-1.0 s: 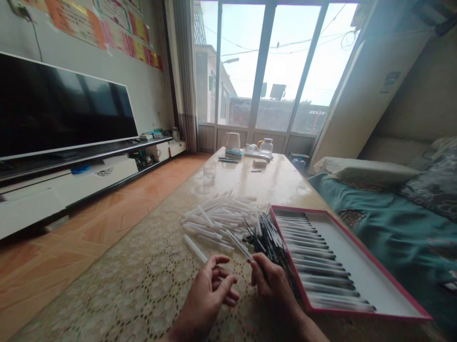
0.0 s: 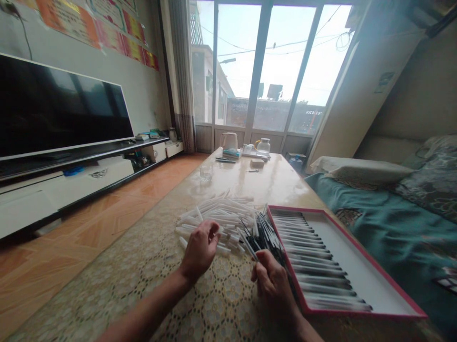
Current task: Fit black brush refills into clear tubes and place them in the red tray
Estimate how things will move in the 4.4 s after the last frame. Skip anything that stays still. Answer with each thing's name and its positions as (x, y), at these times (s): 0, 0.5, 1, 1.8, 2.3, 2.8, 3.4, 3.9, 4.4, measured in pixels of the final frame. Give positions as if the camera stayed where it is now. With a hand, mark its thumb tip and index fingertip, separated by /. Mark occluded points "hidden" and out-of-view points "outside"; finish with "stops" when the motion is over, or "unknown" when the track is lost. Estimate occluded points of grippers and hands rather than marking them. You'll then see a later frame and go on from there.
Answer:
clear pen tube: (249, 247) (238, 267) (234, 271) (235, 276) (242, 264) (294, 221) (285, 217) hidden hidden
small clear cap: (217, 233) (212, 259) (216, 264) (221, 273) (228, 260) (285, 213) hidden hidden hidden
left hand: (219, 234)/(222, 233) (214, 257)/(210, 260) (218, 259)/(214, 263) (227, 274)/(226, 273) (230, 271)/(228, 258) (224, 263)/(223, 258) (223, 262)/(224, 261) (209, 255)/(208, 252) (212, 256)/(211, 254)
right hand: (259, 262)/(254, 267) (247, 277)/(249, 286) (247, 281)/(249, 289) (245, 279)/(252, 295) (251, 268)/(256, 282) (302, 227)/(298, 228) (289, 217)/(289, 216) (258, 225)/(259, 226) (257, 227)/(260, 231)

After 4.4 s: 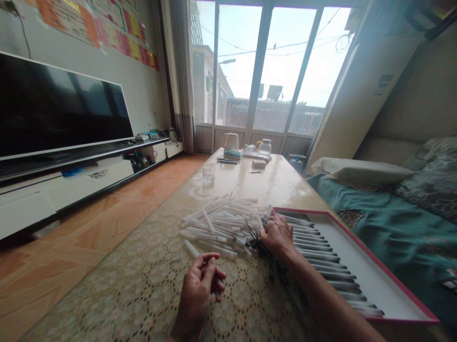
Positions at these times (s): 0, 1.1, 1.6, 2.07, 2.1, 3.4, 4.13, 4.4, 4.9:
clear pen tube: hidden (224, 268) (213, 262) (203, 259) (202, 259) (220, 266) (225, 268) stops
black brush refill: hidden hidden (273, 246) (248, 267) (248, 267) hidden hidden hidden hidden
left hand: (221, 260)/(218, 257) (224, 262)/(222, 266) (221, 262)/(219, 261) (208, 258)/(211, 259) (209, 258)/(211, 260) (226, 266)/(226, 266) (231, 269)/(231, 267) (231, 267)/(231, 266) (233, 270)/(233, 269)
right hand: (262, 229)/(266, 233) (271, 262)/(273, 265) (274, 260)/(275, 268) (266, 273)/(266, 283) (265, 274)/(265, 284) (268, 288)/(267, 290) (253, 276)/(255, 279) (252, 278)/(255, 280) (258, 267)/(256, 290)

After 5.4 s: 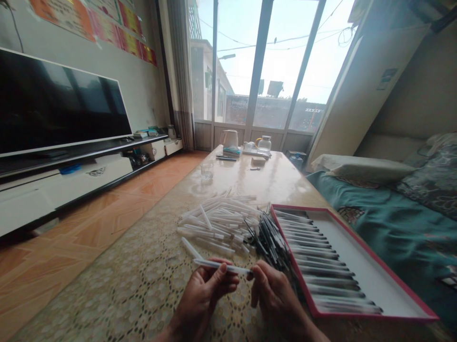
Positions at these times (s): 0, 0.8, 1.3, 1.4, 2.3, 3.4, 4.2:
clear pen tube: (222, 267) (222, 267) (223, 268) (224, 269) (237, 260) (254, 252) (238, 273)
small clear cap: hidden hidden hidden hidden hidden (227, 249) (222, 267)
left hand: (228, 267)/(229, 266) (228, 266)/(229, 265) (229, 268)/(230, 267) (230, 269)/(230, 268) (235, 270)/(227, 248) (231, 247)/(231, 242) (225, 264)/(222, 265)
right hand: (253, 269)/(251, 288) (250, 272)/(249, 281) (249, 272)/(252, 291) (250, 270)/(254, 295) (251, 274)/(250, 284) (267, 265)/(262, 269) (252, 280)/(255, 290)

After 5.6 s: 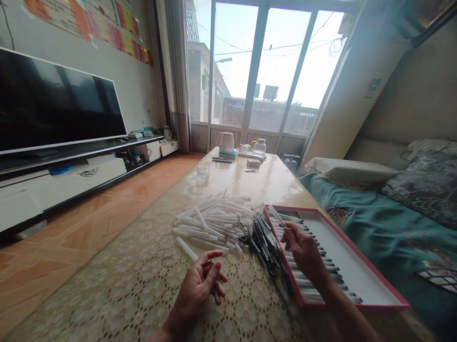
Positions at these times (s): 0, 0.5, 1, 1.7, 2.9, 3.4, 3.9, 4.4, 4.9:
clear pen tube: hidden hidden hidden hidden (209, 259) (188, 253) (187, 252) (210, 258) (206, 258)
left hand: (221, 261)/(223, 254) (221, 261)/(221, 257) (210, 255)/(208, 252) (200, 249)/(197, 247) (213, 255)/(212, 257) (193, 252)/(194, 252) (193, 251)/(193, 252) (211, 260)/(212, 258) (210, 260)/(210, 258)
right hand: (285, 229)/(280, 229) (294, 219)/(290, 221) (283, 214)/(279, 217) (253, 214)/(253, 214) (259, 249)/(255, 251) (258, 263)/(252, 261) (256, 264)/(249, 266) (265, 255)/(255, 252) (260, 254)/(253, 256)

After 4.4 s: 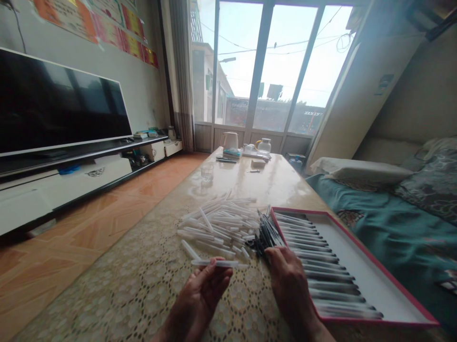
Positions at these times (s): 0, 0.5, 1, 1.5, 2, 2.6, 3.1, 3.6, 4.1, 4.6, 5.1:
clear pen tube: (216, 263) (213, 263) (216, 266) (219, 268) (220, 270) stops
small black end plug: hidden hidden (252, 268) (248, 273) (249, 276) (248, 276) (248, 275) (250, 277) stops
left hand: (217, 266)/(218, 264) (217, 265)/(217, 263) (221, 266)/(221, 264) (223, 268)/(225, 265) (226, 271)/(228, 269) (225, 269)/(227, 269) (225, 269)/(227, 268) (228, 269)/(228, 270) stops
right hand: (274, 261)/(263, 257) (268, 260)/(261, 262) (256, 269)/(257, 266) (246, 278)/(250, 279) (248, 272)/(251, 286) (251, 279)/(251, 286) (251, 275)/(249, 281) (252, 275)/(252, 292) (252, 275)/(251, 290) (251, 276)/(251, 291) (253, 275)/(253, 296)

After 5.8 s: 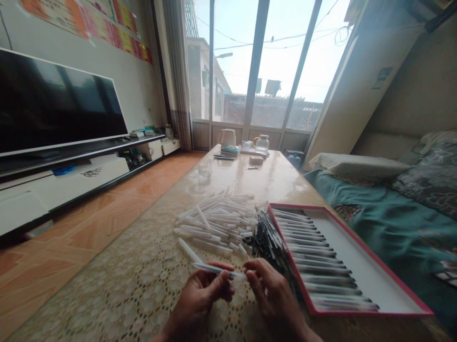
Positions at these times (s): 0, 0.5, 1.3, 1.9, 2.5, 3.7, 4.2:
clear pen tube: (220, 271) (241, 253) (247, 247) (241, 266) (235, 274) (293, 216) (292, 211)
small clear cap: hidden hidden hidden (213, 262) (218, 268) (286, 204) (281, 208)
left hand: (230, 274)/(233, 272) (226, 279)/(228, 265) (210, 245)/(221, 245) (214, 260)/(212, 262) (220, 264)/(217, 268) (224, 264)/(223, 256) (224, 263)/(223, 259)
right hand: (249, 274)/(244, 279) (258, 265)/(254, 270) (262, 263)/(257, 257) (262, 280)/(257, 278) (251, 282)/(250, 284) (299, 227)/(292, 226) (298, 213)/(299, 214)

